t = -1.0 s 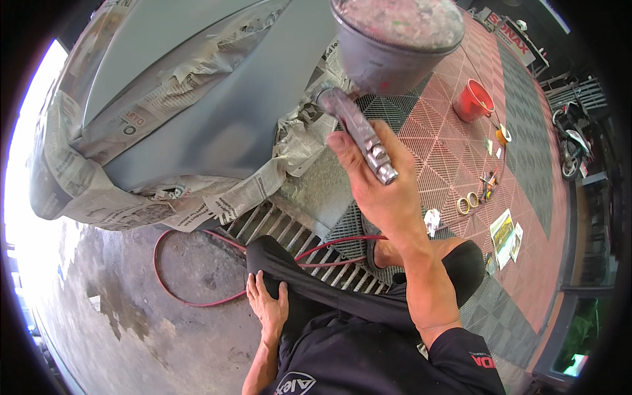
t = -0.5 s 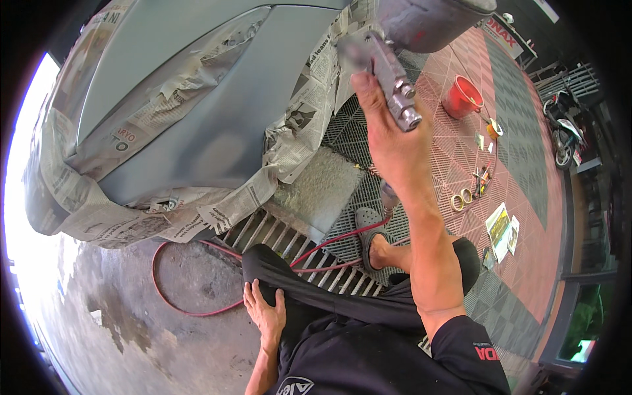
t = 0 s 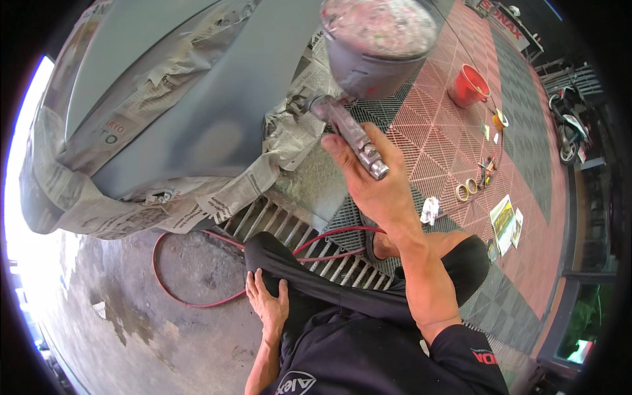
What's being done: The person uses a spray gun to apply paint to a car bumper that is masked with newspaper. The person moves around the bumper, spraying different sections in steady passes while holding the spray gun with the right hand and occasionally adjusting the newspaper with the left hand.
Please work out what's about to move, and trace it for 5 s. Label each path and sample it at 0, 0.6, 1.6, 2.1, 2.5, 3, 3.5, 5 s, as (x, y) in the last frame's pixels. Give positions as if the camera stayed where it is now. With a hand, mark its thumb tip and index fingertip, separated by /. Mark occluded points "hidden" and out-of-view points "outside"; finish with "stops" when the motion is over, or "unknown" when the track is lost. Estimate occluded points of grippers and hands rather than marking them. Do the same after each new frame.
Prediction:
spray gun with paint cup: (348, 115) (404, 63) (393, 52) (397, 30) (397, 29) (401, 74) (386, 195) (368, 232)
right hand: (327, 141)/(335, 141) (366, 67)/(368, 79) (368, 55)/(365, 77) (376, 22)/(370, 11) (373, 17)/(370, 6) (380, 74)/(374, 87) (427, 198)/(473, 155) (400, 250)/(399, 212)

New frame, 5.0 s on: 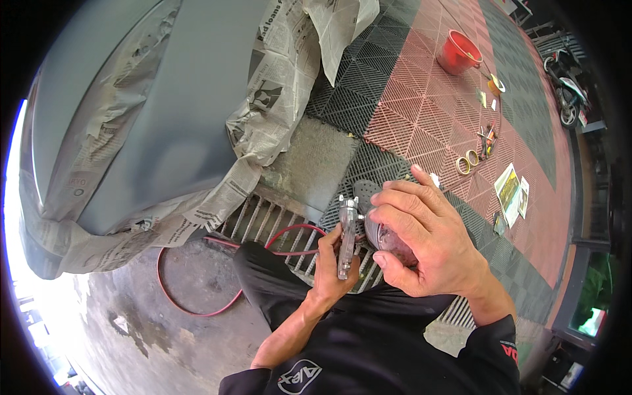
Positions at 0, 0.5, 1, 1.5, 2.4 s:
spray gun with paint cup: (354, 232) (331, 225) (333, 201) (357, 26) (510, 126)
left hand: (351, 253)/(336, 224) (338, 243)/(318, 226) (362, 238)/(318, 201) (332, 269)/(311, 253) (438, 393)/(372, 393)
right hand: (384, 257)/(378, 216) (382, 281)/(389, 183) (328, 270)/(330, 213) (336, 26)/(324, 50) (509, 130)/(479, 148)

